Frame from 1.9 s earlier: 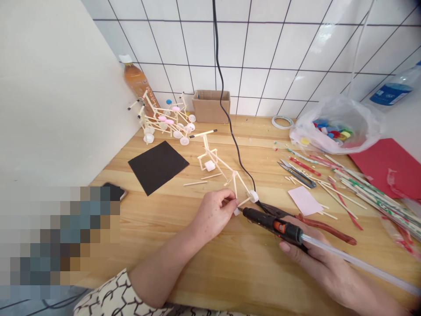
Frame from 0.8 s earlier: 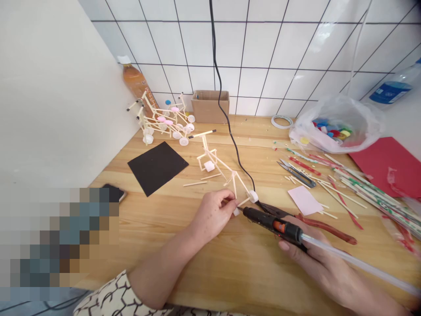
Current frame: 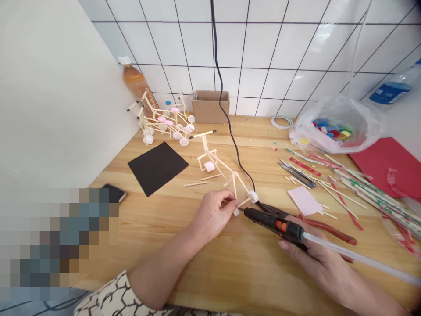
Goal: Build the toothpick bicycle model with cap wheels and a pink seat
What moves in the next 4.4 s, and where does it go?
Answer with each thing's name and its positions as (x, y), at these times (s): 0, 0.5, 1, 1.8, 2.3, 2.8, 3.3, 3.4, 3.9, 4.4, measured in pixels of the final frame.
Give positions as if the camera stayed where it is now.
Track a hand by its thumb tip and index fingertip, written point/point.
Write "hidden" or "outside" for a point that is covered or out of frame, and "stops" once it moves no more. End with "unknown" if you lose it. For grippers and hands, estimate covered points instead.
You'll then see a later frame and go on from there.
black hot glue gun: (277, 226) (307, 218) (310, 205) (284, 218) (277, 222) (280, 221) (280, 221) (280, 222) (278, 220) (277, 220)
right hand: (282, 243)/(274, 237) (303, 235)/(289, 219) (304, 228)/(288, 215) (281, 234)/(271, 222) (280, 240)/(269, 219) (281, 241)/(269, 216) (281, 241)/(270, 217) (282, 241)/(273, 217) (280, 239)/(269, 217) (277, 240)/(265, 214)

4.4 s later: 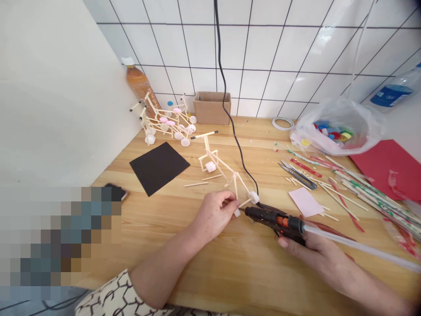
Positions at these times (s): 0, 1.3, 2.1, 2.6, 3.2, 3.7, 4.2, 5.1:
black hot glue gun: (278, 221) (283, 218) (293, 211) (295, 210) (294, 209) (293, 210) (293, 211) (325, 200)
stick bicycle model without a seat: (226, 170) (227, 170) (228, 170) (228, 170) (228, 170) (228, 169) (228, 170) (231, 179)
left hand: (241, 202)/(240, 209) (242, 203)/(240, 210) (240, 203)/(239, 210) (241, 203)/(239, 209) (243, 201)/(239, 206) (243, 201)/(240, 208) (240, 197)/(234, 204) (336, 237)/(318, 225)
right hand: (278, 241)/(266, 215) (282, 237)/(270, 214) (289, 227)/(277, 216) (291, 225)/(279, 213) (290, 225)/(278, 212) (290, 226)/(277, 210) (291, 227)/(276, 209) (319, 229)/(306, 214)

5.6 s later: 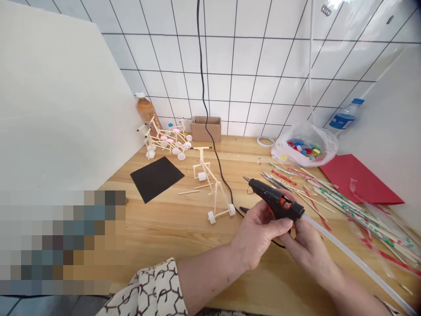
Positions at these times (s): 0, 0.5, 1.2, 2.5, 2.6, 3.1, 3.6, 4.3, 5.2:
black hot glue gun: (278, 201) (273, 196) (276, 201) (281, 198) (283, 199) (278, 187) (263, 180) (251, 173) (251, 174)
stick bicycle model without a seat: (212, 180) (212, 180) (212, 180) (212, 180) (212, 180) (211, 182) (213, 179) (203, 180) (204, 180)
left hand: (300, 224)/(292, 204) (293, 214)/(285, 201) (296, 220)/(289, 208) (293, 234)/(287, 205) (270, 232)/(268, 203) (215, 203)/(213, 201) (221, 199)/(218, 204) (215, 200)/(212, 204) (216, 202)/(212, 206)

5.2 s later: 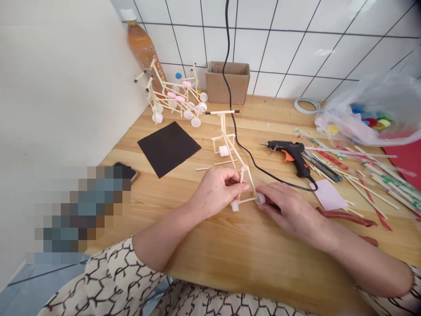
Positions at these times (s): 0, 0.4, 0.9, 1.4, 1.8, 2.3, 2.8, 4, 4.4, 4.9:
left hand: (249, 187)/(244, 192) (249, 187)/(245, 192) (250, 186)/(245, 190) (250, 186)/(246, 191) (250, 186)/(245, 191) (249, 185)/(244, 191) (248, 185)/(242, 192) (243, 214)/(239, 205) stops
right hand: (263, 203)/(260, 205) (263, 202)/(260, 205) (264, 202)/(260, 204) (264, 202)/(259, 202) (264, 203)/(257, 201) (262, 203)/(254, 195) (254, 188)/(254, 193) (256, 188)/(257, 194) stops

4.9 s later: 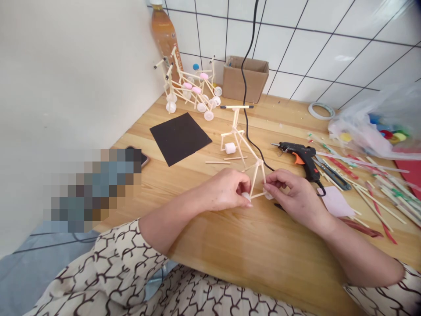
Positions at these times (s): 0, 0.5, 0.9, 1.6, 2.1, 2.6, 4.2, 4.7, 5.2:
black hot glue gun: (302, 154) (302, 154) (302, 154) (302, 154) (302, 154) (302, 154) outside (364, 197) (327, 220)
right hand: (266, 185)/(266, 189) (266, 184)/(265, 187) (268, 182)/(265, 185) (267, 182)/(265, 186) (268, 183)/(265, 184) (302, 171)/(297, 171) (420, 149)/outside (342, 214)/(332, 200) unknown

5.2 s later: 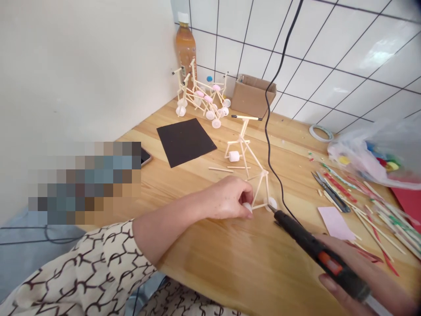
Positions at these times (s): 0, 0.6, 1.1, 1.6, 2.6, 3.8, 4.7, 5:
black hot glue gun: (330, 240) (296, 260) (295, 260) (294, 259) (294, 264) (293, 262) (292, 260) (301, 256)

